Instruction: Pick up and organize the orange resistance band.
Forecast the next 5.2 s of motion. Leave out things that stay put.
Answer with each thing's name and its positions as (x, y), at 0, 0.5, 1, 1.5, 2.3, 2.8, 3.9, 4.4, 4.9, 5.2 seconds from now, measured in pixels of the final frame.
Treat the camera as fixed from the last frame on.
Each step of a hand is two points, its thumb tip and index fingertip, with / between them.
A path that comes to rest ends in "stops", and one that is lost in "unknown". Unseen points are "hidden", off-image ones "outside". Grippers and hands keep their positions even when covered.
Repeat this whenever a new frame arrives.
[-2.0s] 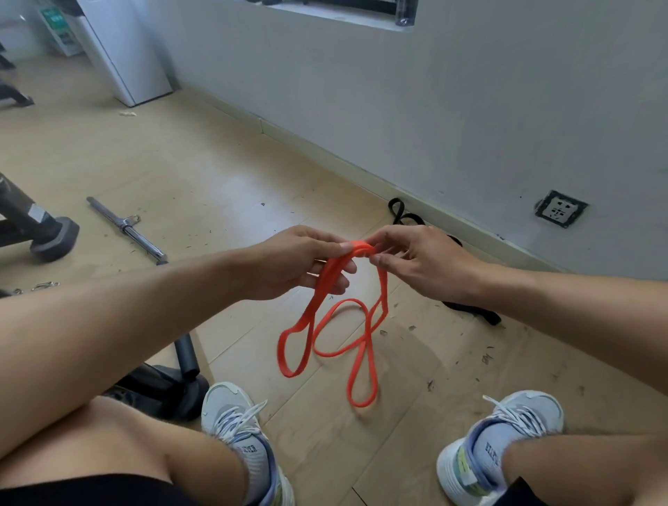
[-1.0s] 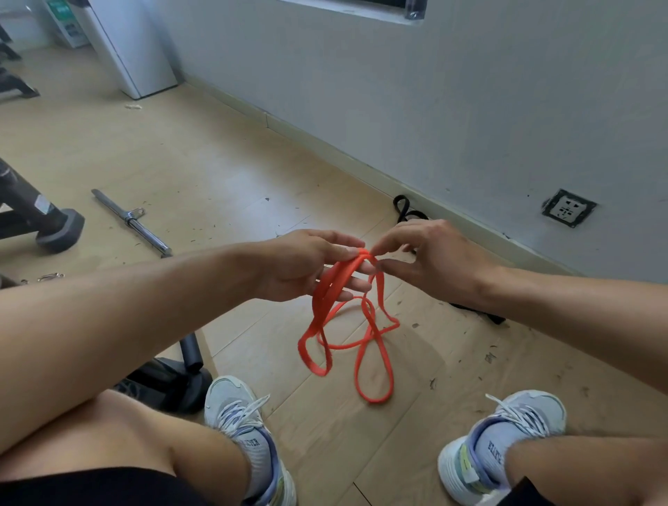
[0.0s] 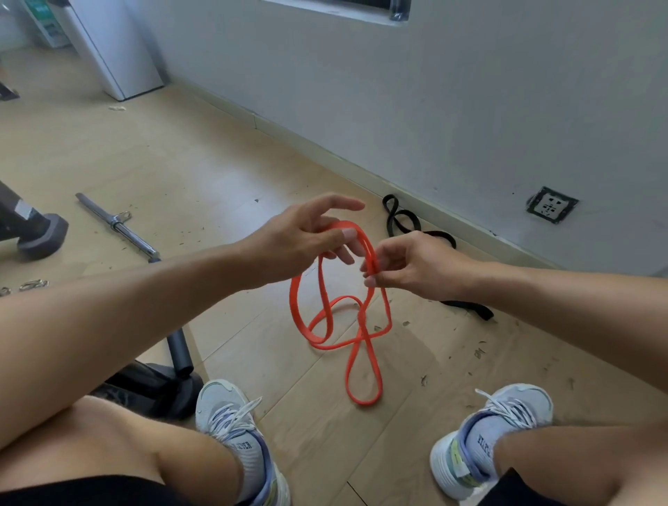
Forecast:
orange resistance band: (358, 232) (351, 236) (361, 213) (359, 239) (363, 210) (361, 185) (375, 179) (362, 146) (365, 174) (384, 193)
left hand: (351, 231)/(362, 208) (354, 262)/(344, 249) (350, 210)/(348, 210) (367, 250)/(354, 242) (342, 192)/(338, 194) (333, 174)/(326, 179) (363, 168)/(361, 170) (329, 144)/(331, 145) (355, 169)/(358, 172) (371, 175)/(375, 179)
right hand: (364, 280)/(361, 272) (371, 247)/(372, 232) (368, 264)/(362, 258) (359, 248)/(357, 230) (362, 262)/(366, 252) (387, 213)/(386, 201) (379, 236)/(375, 230) (404, 172)/(396, 153) (364, 249)/(356, 226) (345, 264)/(341, 253)

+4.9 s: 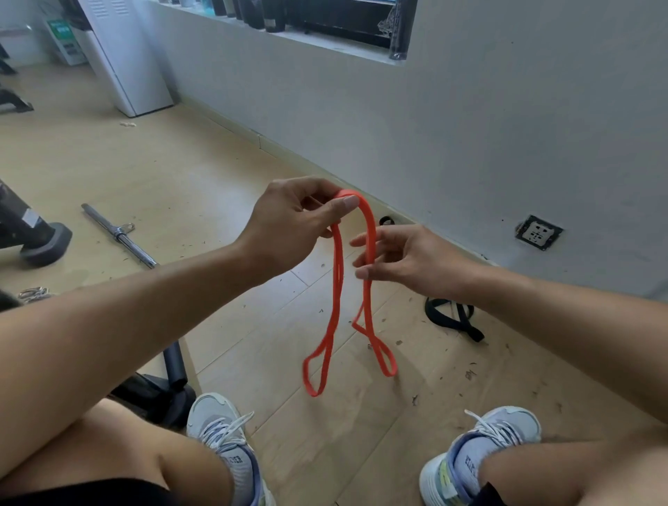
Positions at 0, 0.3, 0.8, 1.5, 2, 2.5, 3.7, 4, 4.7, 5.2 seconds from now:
orange resistance band: (361, 201) (378, 219) (372, 251) (379, 262) (357, 282) (359, 278) (360, 260) (343, 264) (364, 285) (359, 270)
left hand: (352, 197)/(355, 200) (366, 204)/(369, 207) (338, 183)/(343, 185) (304, 211)/(297, 245) (363, 307)/(355, 274) (358, 295)/(348, 278) (352, 256)/(351, 247) (311, 277)/(303, 272) (354, 285)/(345, 295) (353, 267)/(345, 279)
right hand: (358, 269)/(352, 247) (341, 282)/(337, 272) (356, 262)/(355, 257) (377, 279)/(376, 274) (361, 294)/(356, 288) (354, 305)/(370, 278) (359, 302)/(359, 288) (357, 288)/(357, 276) (361, 308)/(362, 279) (366, 291)/(370, 283)

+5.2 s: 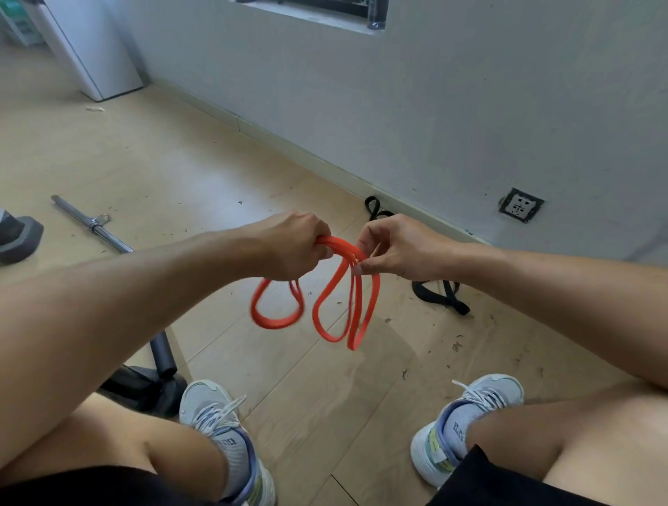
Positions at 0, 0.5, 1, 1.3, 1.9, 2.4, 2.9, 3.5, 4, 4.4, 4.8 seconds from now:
orange resistance band: (342, 247) (338, 247) (336, 239) (338, 234) (344, 236) (348, 248) (369, 248) (346, 277) (332, 299) (330, 302) (336, 309)
left hand: (336, 245)/(328, 257) (335, 242)/(326, 253) (334, 239)/(323, 250) (331, 237)/(327, 242) (343, 235)/(334, 234) (352, 203)/(348, 203) (310, 214)/(310, 203) (341, 312)/(328, 304) (323, 334)/(313, 334) (323, 341)/(314, 344) (316, 351)/(310, 352)
right hand: (350, 269)/(354, 260) (339, 267)/(338, 258) (347, 267)/(340, 255) (346, 254)/(342, 247) (342, 254)/(338, 235) (320, 275)/(325, 264) (357, 280)/(361, 269) (347, 311)/(347, 298) (339, 318)/(338, 320) (340, 317)/(344, 319) (355, 327)/(352, 326)

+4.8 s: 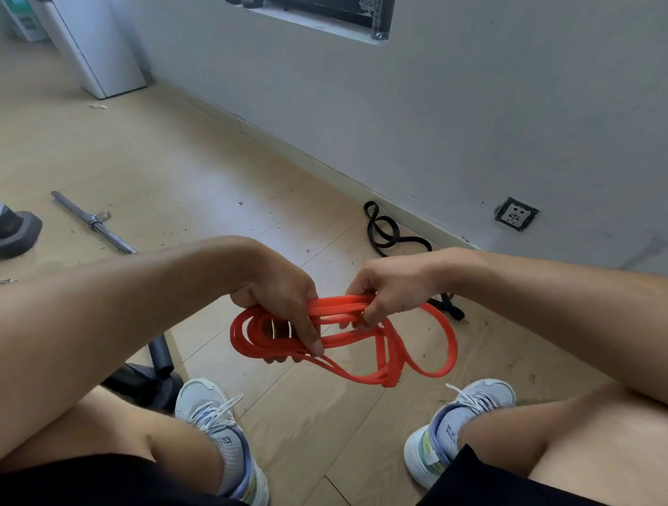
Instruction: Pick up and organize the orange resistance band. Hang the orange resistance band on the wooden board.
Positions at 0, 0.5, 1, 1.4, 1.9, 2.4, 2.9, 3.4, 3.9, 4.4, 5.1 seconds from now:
orange resistance band: (336, 310) (330, 311) (334, 298) (331, 257) (330, 242) (330, 267) (332, 288) (358, 270) (364, 253) (393, 200) hidden
left hand: (316, 350)/(310, 351) (308, 355)/(298, 353) (323, 321)/(315, 318) (320, 270)/(310, 276) (322, 254)/(322, 243) (296, 313)/(299, 289) (310, 351)/(284, 326) (326, 282)/(319, 286) (355, 267)/(348, 268) (392, 195)/(381, 205) unknown
right hand: (354, 327)/(351, 326) (366, 322)/(344, 317) (339, 354)/(340, 333) (342, 311)/(342, 295) (327, 282)/(329, 263) (345, 285)/(352, 277) (357, 305)/(368, 292) (371, 321)/(368, 286) (357, 288)/(360, 259) (401, 220)/(394, 204) unknown

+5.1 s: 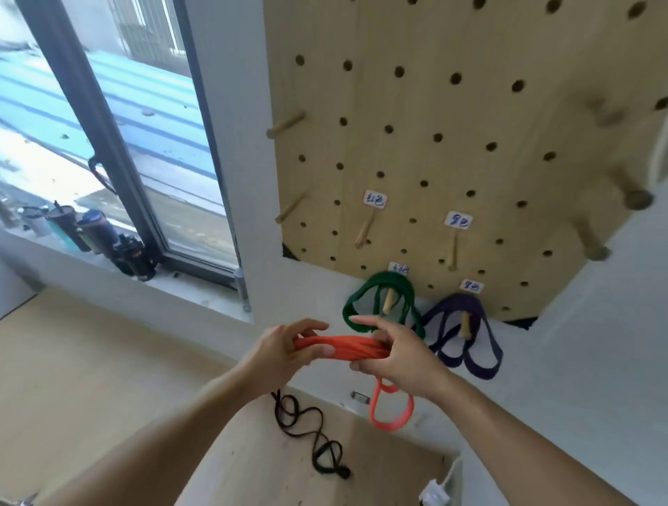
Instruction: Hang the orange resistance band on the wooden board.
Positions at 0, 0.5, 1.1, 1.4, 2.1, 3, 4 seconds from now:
orange resistance band: (348, 347) (409, 267) (368, 221) (374, 227) (366, 224) (377, 228) (379, 224)
left hand: (334, 347)/(331, 327) (402, 260)/(393, 249) (357, 210)/(355, 214) (355, 215)/(359, 219) (346, 225)/(343, 229) (349, 238)/(340, 202) (287, 417)/(272, 382)
right hand: (349, 367)/(349, 317) (419, 281)/(426, 259) (369, 223)/(375, 204) (368, 227)/(375, 202) (362, 217)/(365, 200) (400, 198)/(401, 188) (326, 402)/(322, 386)

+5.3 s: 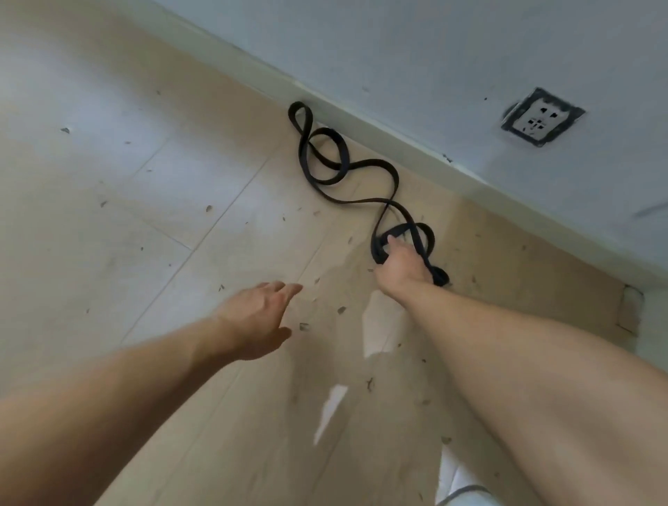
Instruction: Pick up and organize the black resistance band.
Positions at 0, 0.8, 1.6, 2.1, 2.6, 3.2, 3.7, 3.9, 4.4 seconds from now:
black resistance band: (365, 198) (327, 250) (256, 270) (287, 330) (272, 356) (293, 362) (288, 372) (318, 362) (336, 324)
left hand: (294, 327)/(297, 281) (219, 370)/(249, 242) outside/(263, 378) (308, 495)/(301, 420) (199, 350)/(199, 329) (251, 393)/(258, 350) (246, 404)/(271, 363) (127, 330)/(176, 294) outside
right hand: (382, 268)/(390, 239) (322, 327)/(318, 319) unknown

